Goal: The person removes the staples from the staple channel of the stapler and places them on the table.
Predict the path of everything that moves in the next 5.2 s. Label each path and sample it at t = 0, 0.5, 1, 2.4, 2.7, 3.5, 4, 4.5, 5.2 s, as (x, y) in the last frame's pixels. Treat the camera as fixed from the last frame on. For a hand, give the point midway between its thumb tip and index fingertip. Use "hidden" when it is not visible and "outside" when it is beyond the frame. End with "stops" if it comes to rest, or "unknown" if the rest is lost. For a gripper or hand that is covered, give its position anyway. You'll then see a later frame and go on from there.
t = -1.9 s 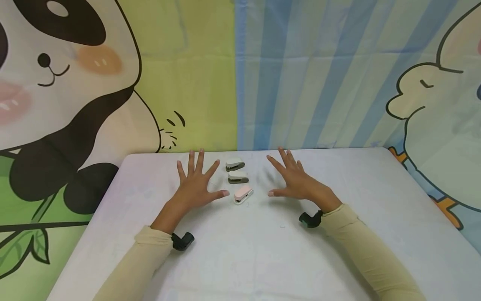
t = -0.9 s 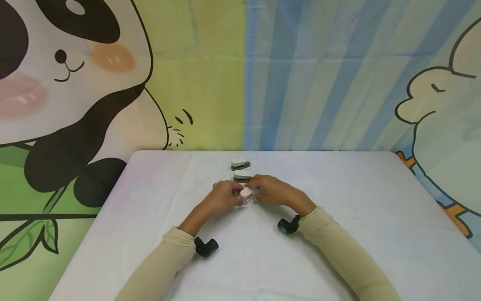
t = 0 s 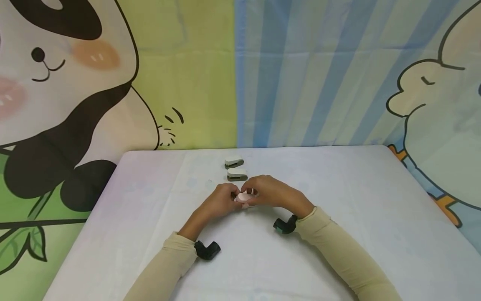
small silver staple strip: hidden hidden hidden hidden hidden hidden (247, 187) (257, 173) (262, 160)
right hand: (240, 201) (243, 201) (247, 195) (241, 204) (239, 204) (239, 203) (246, 190) (255, 174) (262, 160)

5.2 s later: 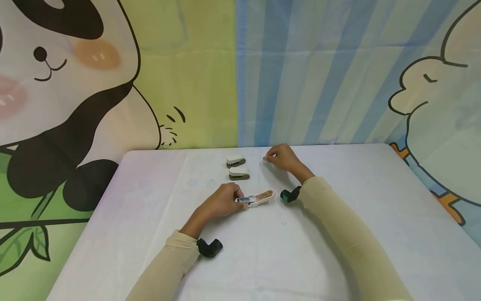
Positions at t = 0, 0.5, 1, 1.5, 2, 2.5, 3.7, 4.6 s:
pink mini stapler: (256, 199) (254, 199) (255, 198) (255, 199) (256, 199) (260, 197) (299, 165) hidden
left hand: (243, 205) (243, 205) (243, 204) (243, 205) (243, 205) (249, 203) (288, 167) (266, 155)
right hand: (264, 159) (260, 160) (262, 159) (263, 163) (262, 186) (270, 190) (310, 161) (265, 156)

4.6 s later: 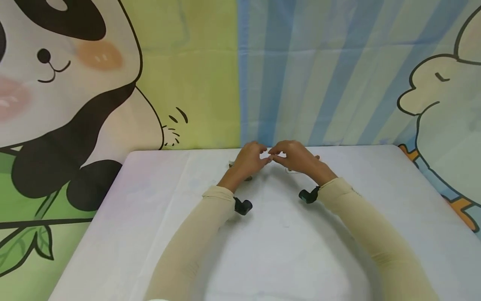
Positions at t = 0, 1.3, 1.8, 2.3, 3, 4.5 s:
white and olive mini stapler: (249, 178) (240, 180) (252, 197) (251, 200) (251, 201) (243, 207)
left hand: (268, 156) (239, 187) (247, 207) (243, 211) stops
right hand: (268, 157) (235, 186) (248, 203) (243, 204) (251, 205) (245, 210)

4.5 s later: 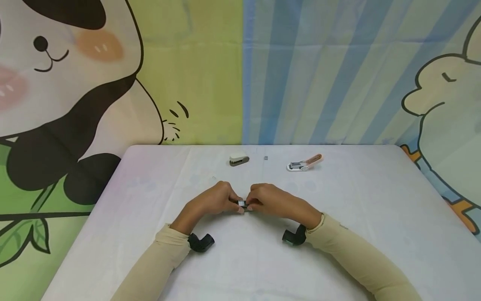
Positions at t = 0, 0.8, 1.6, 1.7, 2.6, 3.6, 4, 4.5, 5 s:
white and olive mini stapler: (244, 205) (243, 204) (248, 206) (248, 206) (254, 202) stops
small silver staple strip: hidden (241, 202) (248, 201) (248, 201) (266, 168) stops
right hand: (246, 208) (241, 207) (251, 204) (252, 204) (267, 168) (266, 166) (269, 166) (271, 163) (265, 174)

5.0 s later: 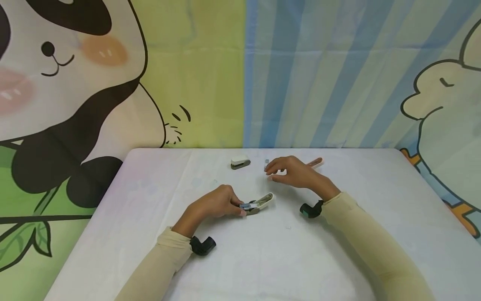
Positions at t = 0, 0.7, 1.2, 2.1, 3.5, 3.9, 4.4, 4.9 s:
white and olive mini stapler: (256, 205) (263, 203) (286, 192) (315, 180) stops
left hand: (243, 215) (250, 211) (270, 199) (304, 186) (239, 156) (235, 164) (234, 168) (238, 176)
right hand: (266, 177) (274, 200) (296, 192) (328, 178) (249, 157) (241, 158) (240, 164) (245, 171)

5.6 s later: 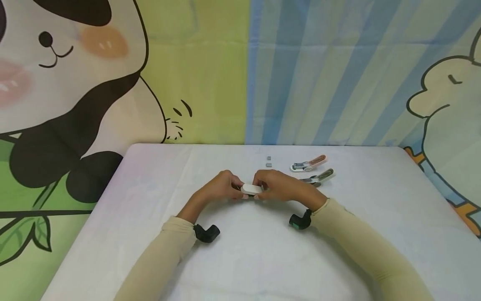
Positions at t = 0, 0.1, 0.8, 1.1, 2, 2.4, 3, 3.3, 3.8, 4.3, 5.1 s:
white and olive mini stapler: (251, 190) (252, 192) (254, 197) (252, 197) (254, 196) (256, 199) (259, 200) (257, 200) (251, 202) stops
right hand: (253, 193) (255, 197) (253, 202) (251, 200) (250, 196) (256, 197) (268, 204) (254, 195) (248, 204) stops

